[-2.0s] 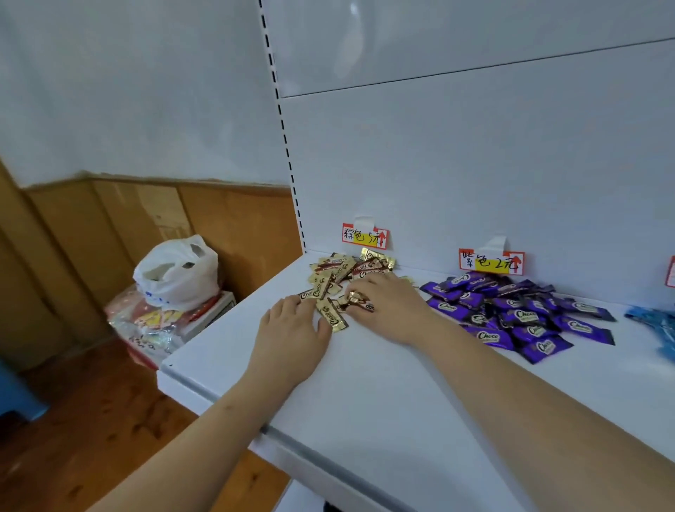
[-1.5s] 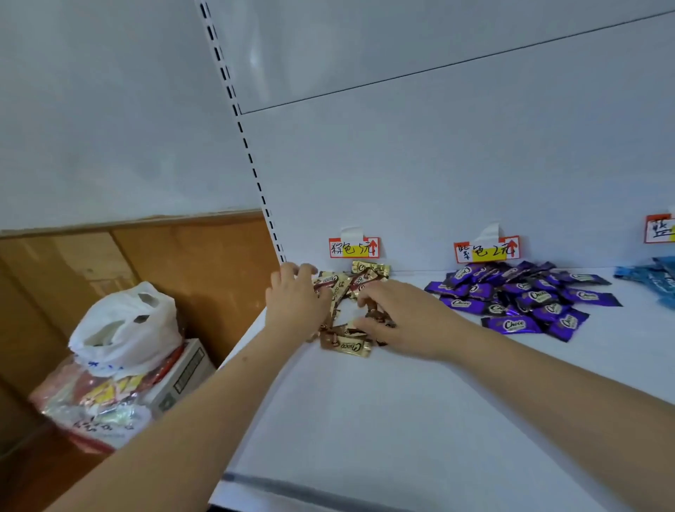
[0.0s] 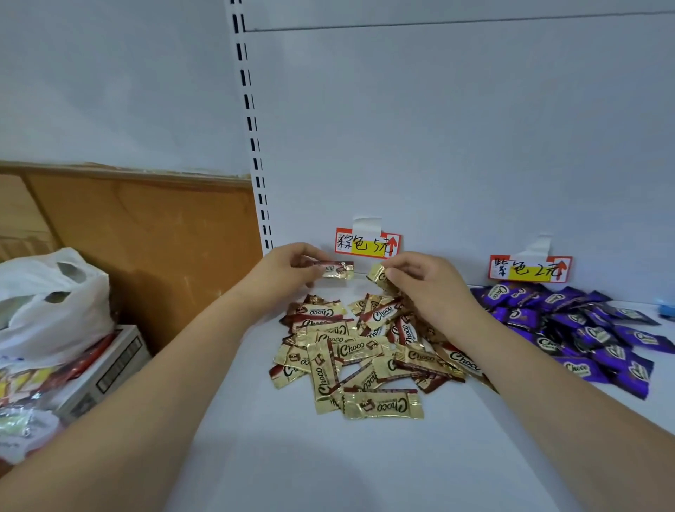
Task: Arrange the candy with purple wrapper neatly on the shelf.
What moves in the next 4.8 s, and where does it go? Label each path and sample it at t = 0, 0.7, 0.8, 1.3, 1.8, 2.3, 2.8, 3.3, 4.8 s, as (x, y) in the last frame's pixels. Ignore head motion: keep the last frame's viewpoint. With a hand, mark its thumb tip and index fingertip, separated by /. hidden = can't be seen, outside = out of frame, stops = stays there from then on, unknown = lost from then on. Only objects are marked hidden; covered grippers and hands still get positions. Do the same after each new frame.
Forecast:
gold Choco candy: (333, 270) (331, 286) (329, 286) (302, 275) (288, 274) hidden hidden hidden (290, 273)
gold Choco candy: (382, 278) (371, 289) (370, 287) (351, 281) (327, 276) (336, 278) stops
gold Choco candy: hidden hidden hidden hidden hidden (316, 300) (350, 302) (317, 280) (292, 300)
gold Choco candy: hidden hidden hidden hidden hidden (380, 312) (391, 326) (375, 316) (396, 289)
left hand: (323, 271)/(329, 264) (332, 286)/(342, 277) (325, 283)/(342, 278) (276, 282)/(308, 275) (268, 284)/(301, 275) (344, 312)/(339, 296) (369, 314)/(371, 306) (333, 242)/(336, 277) (279, 298)/(304, 280)
right hand: (386, 269)/(376, 267) (375, 282)/(364, 282) (386, 274)/(366, 269) (363, 281)/(357, 285) (348, 289)/(335, 278) (384, 278)/(382, 288) (405, 323)/(406, 325) (388, 298)/(393, 318) (414, 302)/(400, 288)

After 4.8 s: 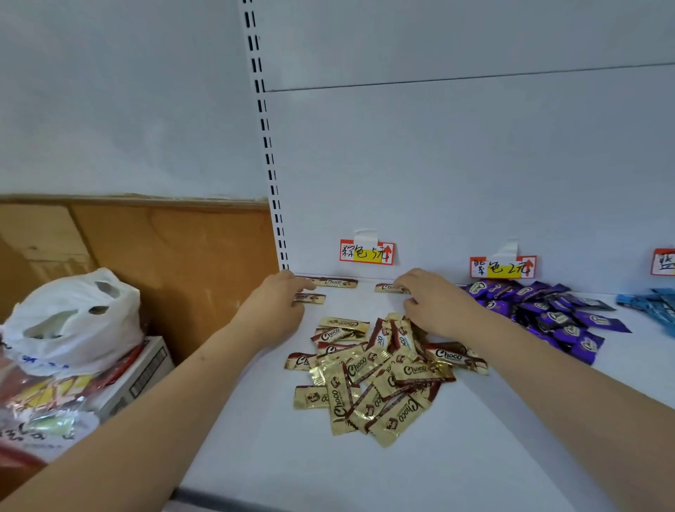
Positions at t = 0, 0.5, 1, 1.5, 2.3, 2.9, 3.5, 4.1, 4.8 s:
gold Choco candy: (392, 288) (380, 285) stops
gold Choco candy: (344, 324) (344, 324) (344, 324) (344, 324) (337, 318) (328, 297) (330, 306) (330, 309) (339, 311)
gold Choco candy: hidden hidden hidden hidden (384, 321) (394, 283) (383, 300) (385, 303) (379, 298)
left hand: (295, 299)/(315, 284) (290, 299)/(306, 288) (295, 288)/(306, 281) (299, 292)/(308, 281) (345, 312)/(348, 312) (322, 293)/(338, 285) (330, 304)/(343, 299) (314, 297)/(327, 299) (327, 314)/(347, 305)
right hand: (408, 298)/(397, 288) (394, 298)/(385, 285) (389, 287)/(389, 298) (384, 279)/(380, 287) (392, 312)/(387, 308) (410, 280)/(398, 267) (397, 295)/(383, 290) (401, 290)/(388, 288) (404, 294)/(379, 292)

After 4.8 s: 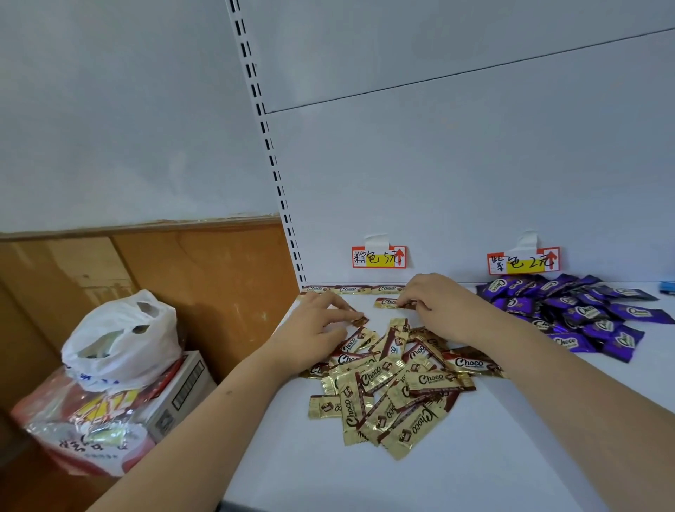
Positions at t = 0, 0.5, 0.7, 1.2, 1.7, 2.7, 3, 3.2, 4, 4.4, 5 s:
gold Choco candy: (353, 319) (351, 301) stops
gold Choco candy: hidden hidden hidden hidden (360, 342) (330, 317) (333, 324) (336, 324) (314, 307) stops
gold Choco candy: hidden hidden hidden hidden (400, 342) (383, 311) (376, 315) (376, 316) (347, 306) stops
left hand: (340, 322)/(362, 312) (335, 314)/(350, 298) (334, 310)/(347, 293) (343, 309)/(347, 291) (372, 343)/(363, 337) (325, 301)/(336, 303) (317, 304)/(332, 306) (316, 320)/(342, 323) (304, 315)/(322, 299) (303, 316)/(319, 301) (318, 310)/(331, 298)
right hand: (419, 297)/(394, 296) (413, 305)/(390, 298) (409, 304)/(388, 294) (402, 299)/(382, 292) (387, 329)/(395, 328) (394, 308)/(390, 304) (394, 312)/(381, 312) (390, 312)/(375, 317) (352, 318)/(357, 332) (350, 315)/(345, 309) (374, 307)/(373, 307)

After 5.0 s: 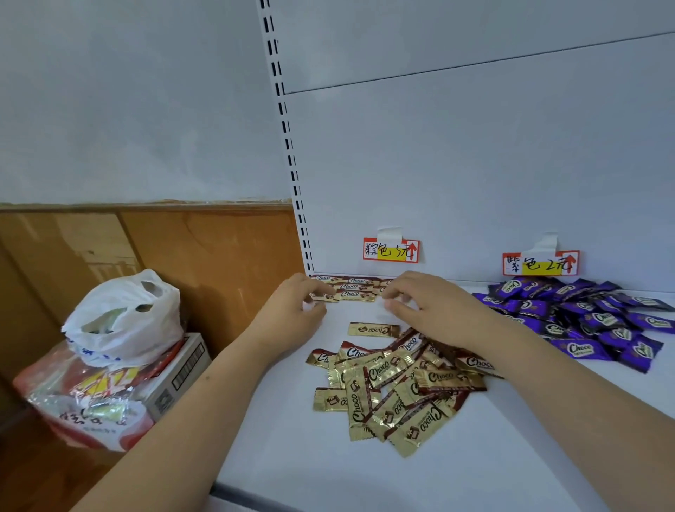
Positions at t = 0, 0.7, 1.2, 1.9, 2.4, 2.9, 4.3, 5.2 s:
gold Choco candy: (373, 329) (367, 311) (367, 316) (347, 317) (342, 312) (324, 305) (324, 303) hidden
gold Choco candy: (408, 343) (392, 338) (390, 335) (405, 314) (388, 303) (385, 300) (388, 298) (393, 299)
left hand: (325, 300)/(338, 288) (362, 311)/(364, 310) (347, 319)/(374, 310) (362, 314)/(368, 309) (326, 305)/(350, 306) (304, 304)/(331, 296) (334, 307)/(353, 294) (384, 351)/(380, 350)
right hand: (383, 301)/(381, 300) (414, 326)/(410, 325) (396, 333)/(396, 322) (417, 312)/(406, 313) (404, 308)/(397, 312) (396, 306)/(391, 314) (393, 312)/(390, 312) (416, 308)/(419, 312)

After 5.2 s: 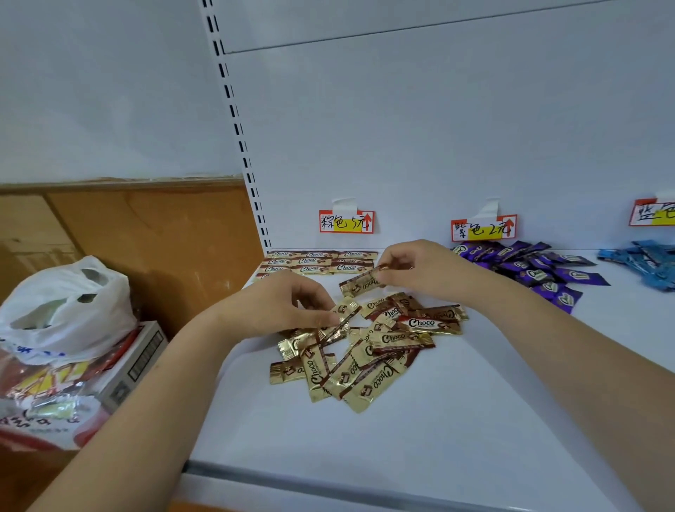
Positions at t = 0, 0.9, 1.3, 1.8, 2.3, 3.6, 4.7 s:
gold Choco candy: (343, 315) (319, 295) (316, 289) (320, 290) (321, 291) (320, 279) hidden
gold Choco candy: (361, 283) (361, 288) (360, 287) (388, 262) (374, 303) (356, 278) (346, 276)
gold Choco candy: hidden hidden hidden hidden hidden (325, 326) (322, 304)
left hand: (342, 317)/(339, 317) (315, 296)/(320, 286) (317, 288)/(319, 278) (316, 289)/(321, 278) (315, 288)/(329, 282) (296, 280)/(321, 277) (338, 277)/(343, 281)
right hand: (372, 275)/(376, 280) (378, 288)/(372, 286) (373, 289)/(365, 285) (378, 273)/(381, 271) (370, 307)/(371, 299) (351, 294)/(346, 280) (374, 291)/(368, 278)

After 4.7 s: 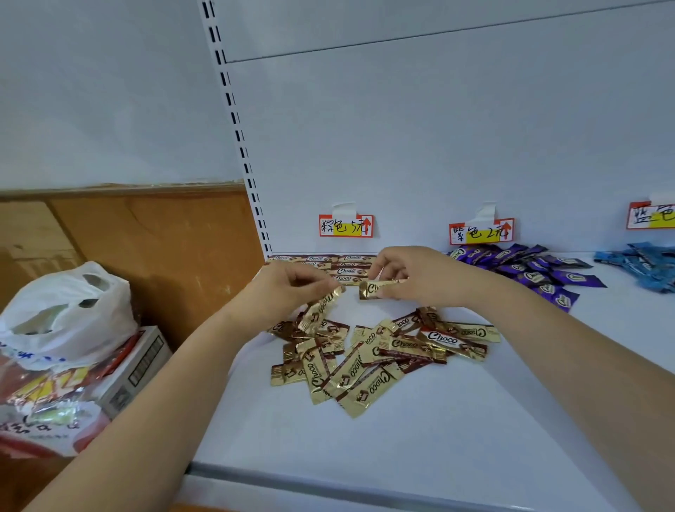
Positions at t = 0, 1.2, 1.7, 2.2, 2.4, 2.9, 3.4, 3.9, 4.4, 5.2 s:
gold Choco candy: (322, 307) (307, 301) (276, 294) (266, 291) stops
gold Choco candy: (382, 288) (365, 301) (343, 300) (304, 293) (306, 290) (295, 292) (301, 293) stops
gold Choco candy: hidden hidden (287, 329) (287, 329) (287, 329) (287, 329) (287, 329) (283, 326) (271, 315) (269, 305)
gold Choco candy: hidden (321, 320) (321, 320) (321, 320) (321, 320) (321, 320) (321, 320) (328, 308) (349, 306) (351, 292)
left hand: (337, 281)/(343, 284) (302, 305)/(313, 294) (267, 292)/(283, 285) (259, 292)/(270, 278) (260, 288)/(267, 274) (263, 286)/(268, 279) (277, 283)/(282, 273) (287, 331)/(287, 318) (254, 301)/(265, 291) (253, 316)/(276, 294)
right hand: (373, 294)/(368, 281) (371, 299)/(357, 295) (351, 301)/(335, 292) (313, 295)/(304, 284) (313, 292)/(309, 285) (310, 295)/(300, 296) (313, 287)/(306, 286) (325, 317)/(324, 305) (350, 296)/(344, 292) (355, 296)/(344, 293)

